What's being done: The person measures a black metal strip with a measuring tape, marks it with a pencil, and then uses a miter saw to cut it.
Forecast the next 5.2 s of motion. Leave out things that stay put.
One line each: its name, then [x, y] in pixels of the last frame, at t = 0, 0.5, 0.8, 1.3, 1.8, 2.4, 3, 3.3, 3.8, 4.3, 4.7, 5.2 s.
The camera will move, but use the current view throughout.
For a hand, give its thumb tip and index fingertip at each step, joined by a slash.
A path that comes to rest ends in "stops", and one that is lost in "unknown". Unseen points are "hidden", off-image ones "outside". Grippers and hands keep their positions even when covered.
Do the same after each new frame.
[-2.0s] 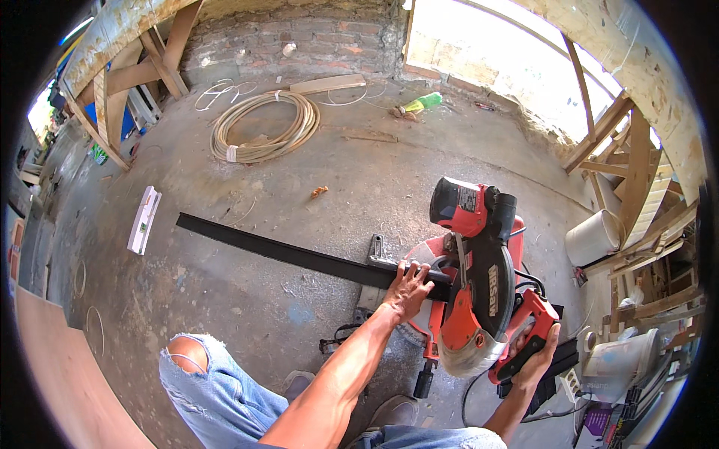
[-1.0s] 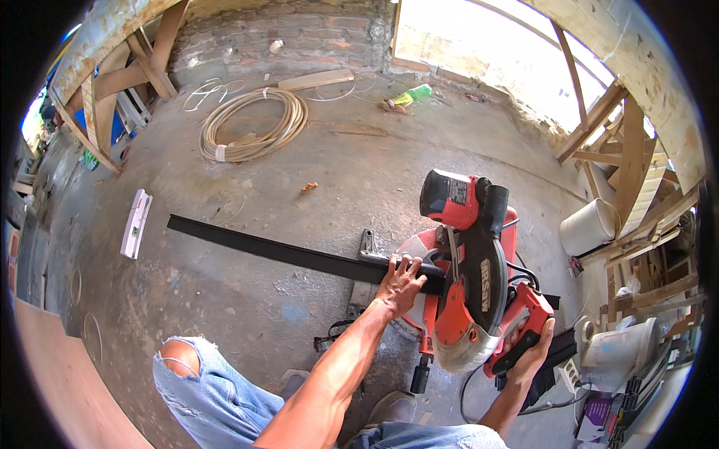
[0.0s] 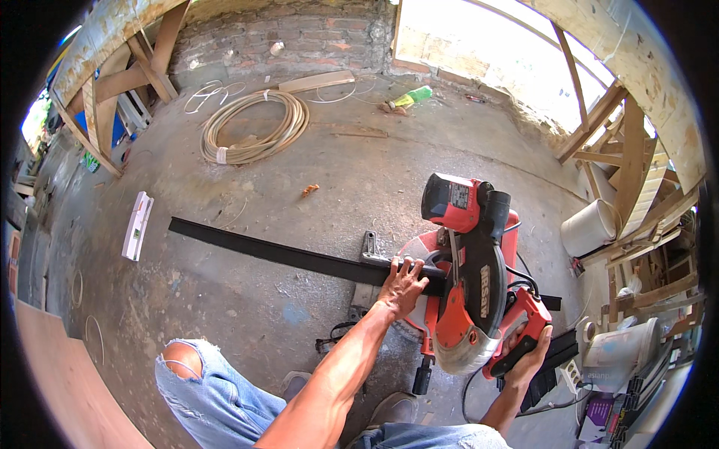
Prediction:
red and black miter saw: [475, 274] [475, 273] [473, 275] [473, 275] [473, 277] [470, 280] [486, 265] [500, 243] [499, 228] stops
long black metal strip: [302, 259] [302, 259] [300, 259] [301, 260] [301, 259] [300, 259] [311, 261] [325, 264] [325, 267] [312, 263] [320, 281] [317, 281]
short black metal strip: [552, 303] [552, 303] [552, 303] [552, 303] [552, 303] [552, 303] [552, 303] [552, 303] [552, 303] [501, 296] [500, 296] [471, 364]
left hand: [410, 296]/[423, 280] [410, 296]/[422, 280] [410, 296]/[423, 280] [410, 297]/[423, 280] [409, 298]/[423, 280] [407, 297]/[422, 280] [409, 295]/[418, 279] [410, 292]/[419, 276] [391, 292]/[403, 272] [305, 276]/[318, 254] [317, 294]/[331, 271] [402, 367]/[404, 361]
right hand: [553, 328]/[522, 329] [555, 325]/[525, 325] [554, 327]/[522, 328] [551, 331]/[519, 332] [551, 330]/[520, 331] [542, 341]/[511, 339] [571, 281]/[536, 289] [576, 222]/[555, 233] [577, 195]/[556, 199] [511, 294]/[501, 304] [514, 295]/[509, 304] [501, 364]/[495, 367]

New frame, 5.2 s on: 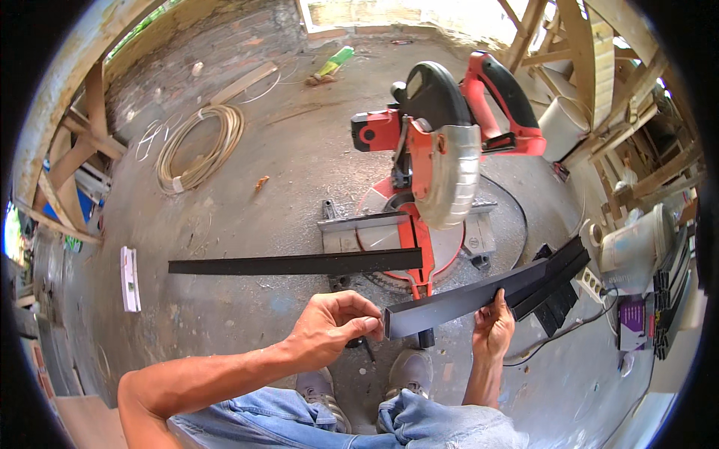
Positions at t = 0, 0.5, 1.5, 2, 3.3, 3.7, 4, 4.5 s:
short black metal strip: [466, 301] [449, 306] [495, 310] [451, 262] [138, 205] [179, 204] [184, 202] [164, 210]
black and yellow tape measure: [354, 341] [354, 341] [354, 341] hidden [264, 196] [239, 213] [257, 227] [355, 234]
left hand: [377, 323]/[381, 315] [359, 334]/[361, 330] [291, 331]/[302, 324] [340, 315]/[347, 257] [167, 198]/[186, 203] [220, 201]/[227, 208] [228, 202]/[226, 205] [147, 193]/[190, 184]
right hand: [504, 292]/[499, 297] [489, 298]/[480, 299] [529, 309]/[522, 310] [404, 314]/[421, 291] [254, 210]/[277, 178] [224, 233]/[252, 188] [261, 247]/[269, 196] [342, 248]/[346, 226]

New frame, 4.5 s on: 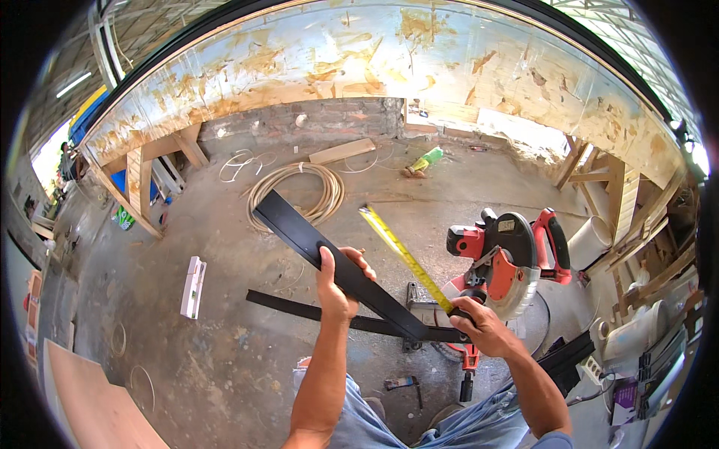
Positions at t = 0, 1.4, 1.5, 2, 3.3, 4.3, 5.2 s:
short black metal strip: [339, 269] [316, 286] [318, 280] [338, 288] [338, 288] [324, 288] [322, 287]
black and yellow tape measure: [462, 315] [465, 315] [473, 313] [467, 322] [465, 327] [479, 314] [480, 313]
left hand: [321, 249]/[357, 255] [232, 268]/[281, 259] [225, 270]/[269, 260] [262, 279]/[328, 266] [285, 264]/[333, 266] [240, 262]/[269, 262] [238, 261]/[270, 262]
right hand: [453, 322]/[452, 309] [454, 326]/[454, 303] [462, 322]/[463, 300] [459, 328]/[456, 312] [455, 331]/[453, 318] [465, 320]/[467, 296] [463, 320]/[467, 294]

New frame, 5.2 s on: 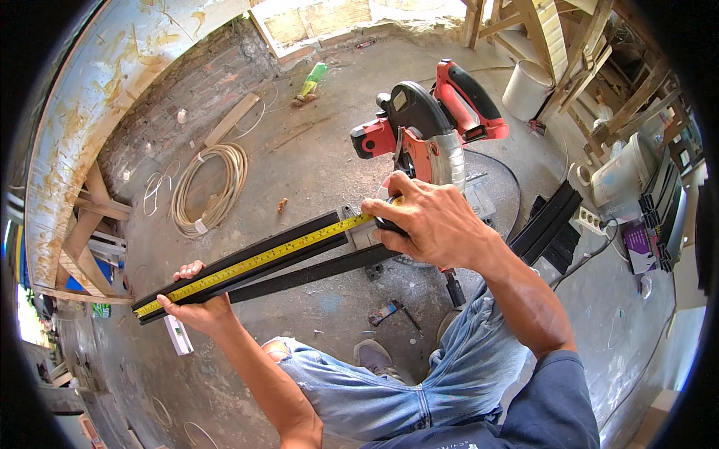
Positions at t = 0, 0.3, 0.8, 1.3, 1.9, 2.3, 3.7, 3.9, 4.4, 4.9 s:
long black metal strip: [303, 276] [303, 276] [303, 276] [303, 276] [303, 276] [303, 276] [312, 273] [316, 300] [336, 316] [336, 316]
short black metal strip: [238, 269] [237, 268] [236, 269] [236, 269] [236, 270] [236, 270] [234, 280] [238, 286] [321, 258] [346, 241]
black and yellow tape measure: [391, 222] [391, 222] [390, 224] [391, 223] [391, 224] [390, 226] [399, 325] stops
right hand: [380, 237]/[370, 204] [379, 235]/[369, 203] [379, 236]/[369, 203] [381, 238]/[370, 206] [381, 237]/[370, 205] [383, 238]/[371, 205] [364, 262]/[359, 252] [366, 297]/[363, 289] [371, 280]/[375, 275] [399, 225]/[394, 237]

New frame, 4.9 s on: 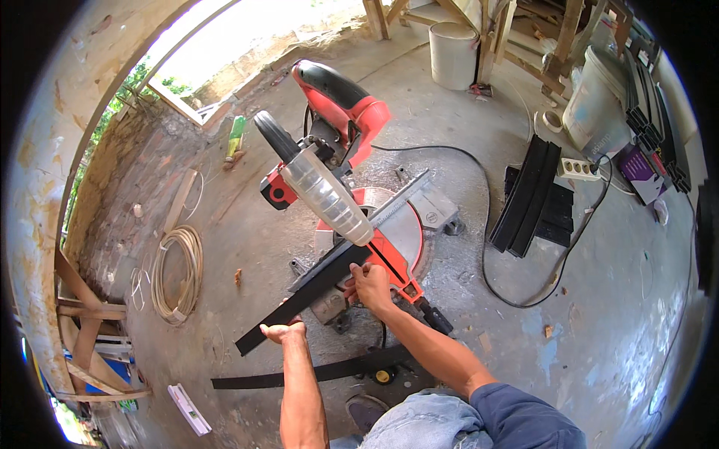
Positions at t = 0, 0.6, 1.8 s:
red and black miter saw: [320, 174] [320, 174] [347, 198]
left hand: [255, 327]/[271, 305] [300, 304]/[276, 298] [365, 269]/[357, 262]
right hand: [352, 263]/[351, 278] [353, 260]/[353, 273] [389, 142]/[381, 90]

